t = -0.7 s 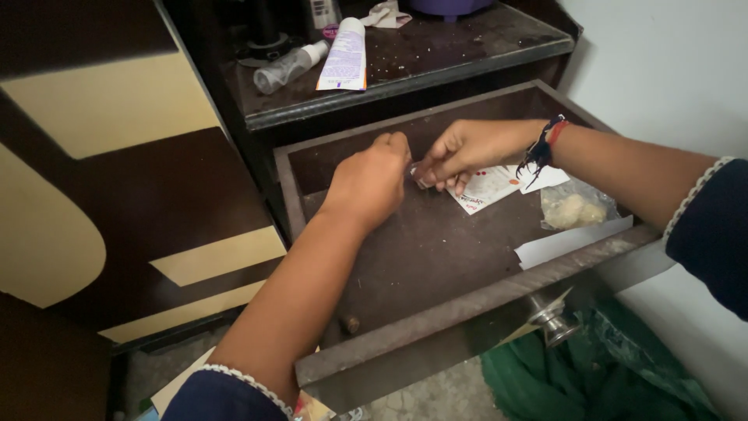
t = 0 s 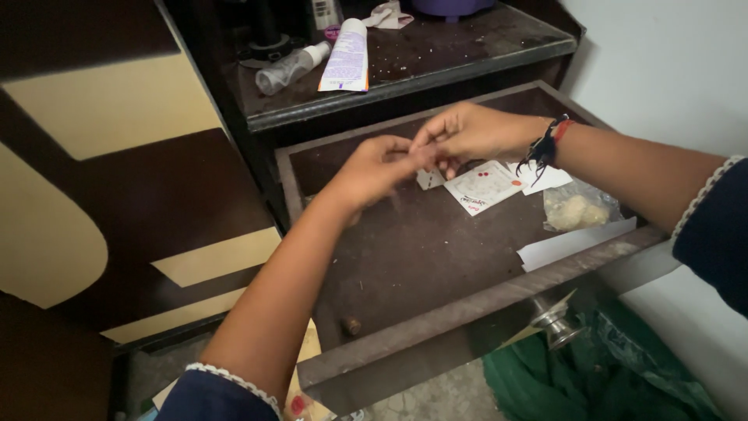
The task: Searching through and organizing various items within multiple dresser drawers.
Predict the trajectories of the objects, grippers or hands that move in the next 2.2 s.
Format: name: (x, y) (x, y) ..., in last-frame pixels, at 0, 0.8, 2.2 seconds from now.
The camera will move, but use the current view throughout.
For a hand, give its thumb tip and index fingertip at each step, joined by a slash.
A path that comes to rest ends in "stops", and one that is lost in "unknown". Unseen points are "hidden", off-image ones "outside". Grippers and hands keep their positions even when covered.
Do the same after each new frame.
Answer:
left hand: (423, 148)/(414, 154) (407, 141)/(414, 148) (423, 164)/(423, 165)
right hand: (424, 155)/(415, 162) (421, 132)/(411, 131) (422, 110)/(424, 104)

